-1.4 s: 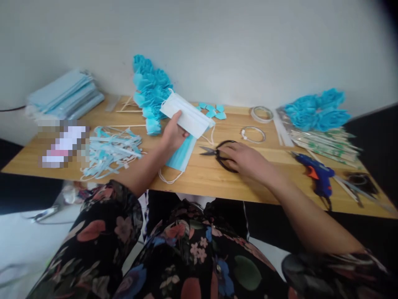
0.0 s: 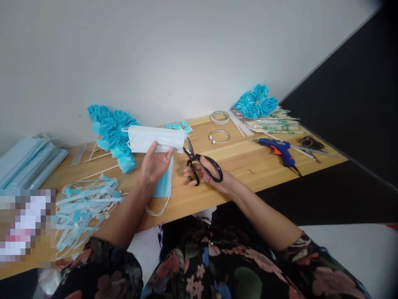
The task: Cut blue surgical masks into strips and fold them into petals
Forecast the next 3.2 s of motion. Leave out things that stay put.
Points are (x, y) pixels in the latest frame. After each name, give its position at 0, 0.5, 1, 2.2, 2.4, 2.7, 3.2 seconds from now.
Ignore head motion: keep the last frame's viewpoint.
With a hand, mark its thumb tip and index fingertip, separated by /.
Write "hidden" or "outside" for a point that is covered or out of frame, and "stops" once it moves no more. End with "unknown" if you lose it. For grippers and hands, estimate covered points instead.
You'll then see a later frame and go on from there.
pale white-blue surgical mask: (156, 140) (165, 140) (167, 144) stops
black scissors: (199, 163) (198, 150) (201, 145) stops
left hand: (157, 139)/(160, 132) (162, 140)/(168, 138) (166, 145)/(168, 138) stops
right hand: (199, 157)/(186, 161) (195, 145)/(186, 148) (197, 143)/(192, 152) (194, 144)/(194, 152) (193, 146)/(195, 153) (193, 145)/(194, 151) (191, 146)/(192, 150)

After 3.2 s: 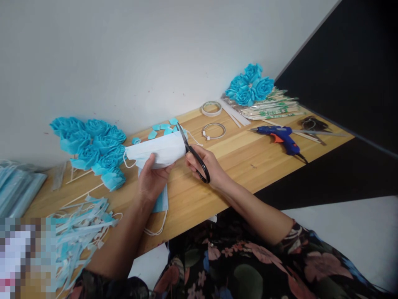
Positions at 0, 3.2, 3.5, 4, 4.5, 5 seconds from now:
pale white-blue surgical mask: (156, 150) hidden (174, 170) (179, 157) (161, 159) (144, 150)
black scissors: (192, 154) (228, 165) (193, 136) (193, 131) (184, 142) (184, 146)
right hand: (181, 153)/(183, 155) (204, 182)/(182, 154) (179, 142)/(178, 134) (177, 139)/(177, 127) (171, 145)/(165, 143) (170, 158)/(166, 142)

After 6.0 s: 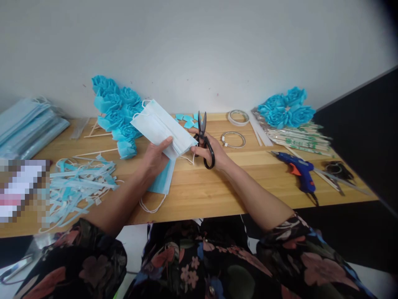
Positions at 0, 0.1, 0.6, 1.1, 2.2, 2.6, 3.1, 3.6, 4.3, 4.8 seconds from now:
pale white-blue surgical mask: (163, 130) (165, 133) (165, 129) (164, 128) (162, 131) (155, 127) (152, 127) (156, 127) (155, 130) (158, 124)
black scissors: (204, 141) (203, 142) (207, 139) (202, 142) (202, 142) (210, 137) (199, 151) (202, 149) (200, 151) (202, 147)
mask edge strip with ear loop: hidden hidden hidden hidden (189, 151) (182, 148) (181, 150) (181, 151) (181, 154) (189, 150)
left hand: (174, 137)/(172, 127) (175, 138)/(173, 129) (174, 141)/(169, 124) (171, 136)/(171, 127) (171, 135)/(168, 129) (163, 131)/(159, 125) (161, 130)/(158, 125) (169, 133)/(166, 124) (173, 137)/(169, 133) (171, 142)/(169, 128)
right hand: (189, 148)/(188, 131) (188, 149)/(188, 133) (191, 144)/(191, 129) (189, 149)/(187, 134) (188, 149)/(188, 134) (197, 133)/(195, 129) (186, 151)/(188, 156) (186, 149)/(189, 153) (185, 150)/(188, 153) (188, 145)/(193, 150)

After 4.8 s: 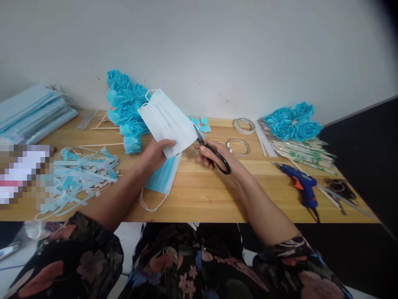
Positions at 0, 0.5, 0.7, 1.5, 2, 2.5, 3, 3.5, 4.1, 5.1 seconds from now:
pale white-blue surgical mask: (167, 123) (167, 122) (166, 121) (166, 123) (166, 123) (167, 124) (164, 129) (162, 129) (166, 129) (204, 123)
black scissors: (210, 150) (210, 150) (210, 150) (209, 150) (208, 150) (208, 150) (204, 154) (202, 154) (205, 156) (243, 130)
mask edge strip with ear loop: (195, 152) hidden hidden hidden hidden hidden (188, 151) (187, 151) (190, 157) (190, 157)
left hand: (178, 142)/(178, 128) (175, 142)/(175, 133) (176, 142)/(174, 135) (175, 141)/(173, 135) (174, 141)/(173, 134) (174, 141)/(170, 135) (168, 125)/(173, 126) (178, 136)/(178, 131) (182, 137)/(178, 132) (214, 137)/(208, 130)
right hand: (196, 146)/(199, 152) (198, 146)/(198, 151) (197, 148)/(197, 151) (195, 149)/(198, 153) (194, 150)/(198, 153) (195, 149)/(195, 153) (189, 155)/(191, 156) (189, 155)/(191, 156) (192, 153)/(197, 161) (236, 130)/(230, 119)

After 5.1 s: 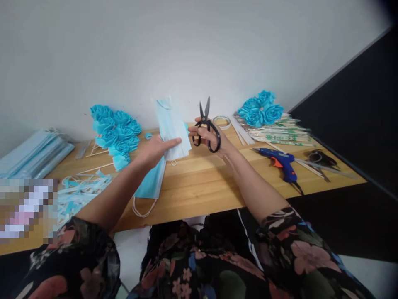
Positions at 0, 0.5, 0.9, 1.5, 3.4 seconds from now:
pale white-blue surgical mask: (173, 130) (206, 118) (207, 123) (188, 142) (167, 159)
black scissors: (206, 128) (225, 120) (224, 122) (205, 135) (191, 148)
left hand: (182, 139)/(180, 135) (179, 159)/(178, 156) unknown
right hand: (196, 129)/(196, 121) (210, 120)/(207, 113) (207, 120)/(204, 115) (193, 140)/(188, 133) (180, 156)/(172, 146)

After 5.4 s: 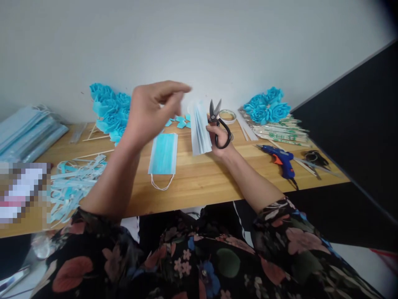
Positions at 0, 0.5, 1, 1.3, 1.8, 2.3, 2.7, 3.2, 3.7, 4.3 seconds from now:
pale white-blue surgical mask: (200, 128) (206, 122) (206, 123) (204, 124) (205, 124) (203, 125) (185, 148) stops
black scissors: (218, 125) (226, 121) (225, 122) (223, 123) (223, 123) (221, 123) (207, 133) (202, 135) (198, 138) (196, 138)
blue surgical mask: (164, 154) (164, 154) (166, 159) stops
small folded blue petal: (161, 129) (161, 129) (161, 129) (161, 129) (161, 129) (162, 129) (158, 121) (161, 120) (158, 122) hidden
left hand: (182, 101)/(189, 97) (149, 123)/(153, 123) unknown
right hand: (206, 127)/(200, 118) (212, 120)/(206, 109) (213, 118)/(204, 110) (211, 120)/(203, 113) (211, 122)/(206, 112) (207, 120)/(200, 114) (193, 134)/(195, 127) (194, 135)/(192, 133) (192, 138)/(191, 136) (192, 139)/(190, 138)

